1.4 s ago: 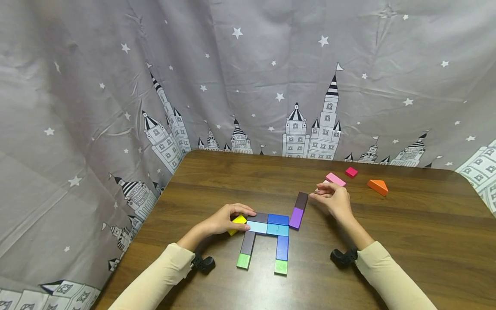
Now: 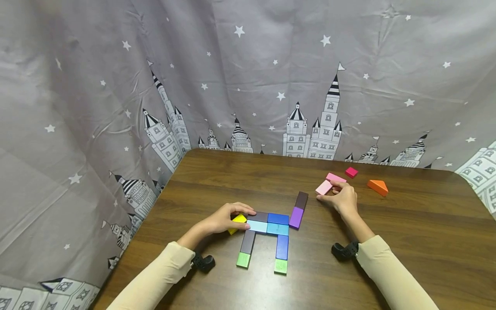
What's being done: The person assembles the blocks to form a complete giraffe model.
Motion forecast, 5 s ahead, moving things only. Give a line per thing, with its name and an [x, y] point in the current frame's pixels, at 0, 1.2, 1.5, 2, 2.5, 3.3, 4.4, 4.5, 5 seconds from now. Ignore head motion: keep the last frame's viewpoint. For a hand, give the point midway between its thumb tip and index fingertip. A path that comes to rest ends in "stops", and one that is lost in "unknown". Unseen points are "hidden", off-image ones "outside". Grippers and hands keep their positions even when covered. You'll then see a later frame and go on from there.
light pink rectangular block: [324, 188] [316, 183] [313, 182] [311, 182] [308, 183] stops
right hand: [315, 189] [307, 184] [305, 183] [303, 182] [301, 182] [299, 183] [305, 179] [309, 177] [327, 176]

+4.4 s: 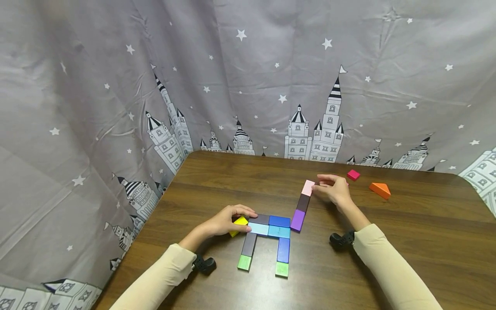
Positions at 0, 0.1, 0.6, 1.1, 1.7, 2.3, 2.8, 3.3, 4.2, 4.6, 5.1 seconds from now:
bright pink rectangular block: hidden hidden [338, 181] [336, 182] [335, 183] [335, 183] [334, 183] [332, 183] [327, 176] [320, 173] [315, 173]
right hand: [307, 182] [311, 179] [329, 179] [329, 184] [325, 185] [326, 183] [324, 184] [323, 184] [318, 178] [311, 174] [308, 175]

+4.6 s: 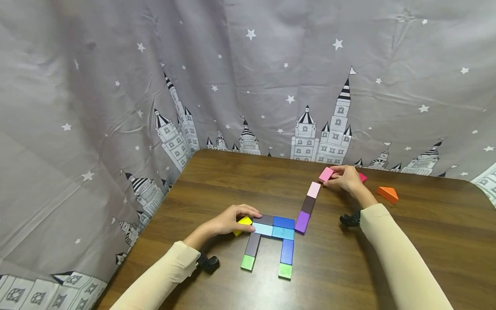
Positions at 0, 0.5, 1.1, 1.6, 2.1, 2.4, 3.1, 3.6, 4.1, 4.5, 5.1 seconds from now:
small red square block: [363, 177] [363, 177] [363, 177] [363, 177] [363, 177] [363, 177] hidden hidden [360, 177] [356, 177] [353, 176]
right hand: [317, 176] [314, 176] [314, 174] [313, 175] [312, 176] [312, 176] [329, 167] [346, 171] [348, 175] stops

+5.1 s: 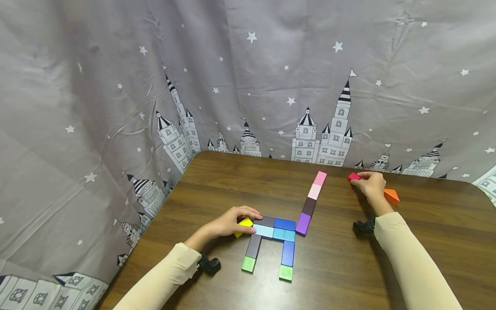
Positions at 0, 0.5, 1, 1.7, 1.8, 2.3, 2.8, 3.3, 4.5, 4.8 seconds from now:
small red square block: [353, 177] [341, 172] [333, 171] [331, 171] [329, 171] [324, 170] stops
right hand: [345, 178] [332, 173] [324, 173] [325, 170] [323, 170] [319, 168] [318, 169] [317, 169] [347, 169] [366, 176]

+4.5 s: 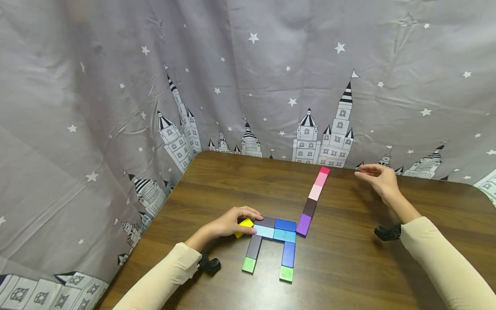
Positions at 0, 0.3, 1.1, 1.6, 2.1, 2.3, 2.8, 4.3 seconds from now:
orange triangular block: [390, 197] [390, 197] [390, 194] [390, 194] [385, 189] [381, 186] [364, 179] [339, 173]
right hand: [348, 170] [367, 177] [376, 193] [380, 195] [374, 189] [368, 185] [353, 178] [330, 173]

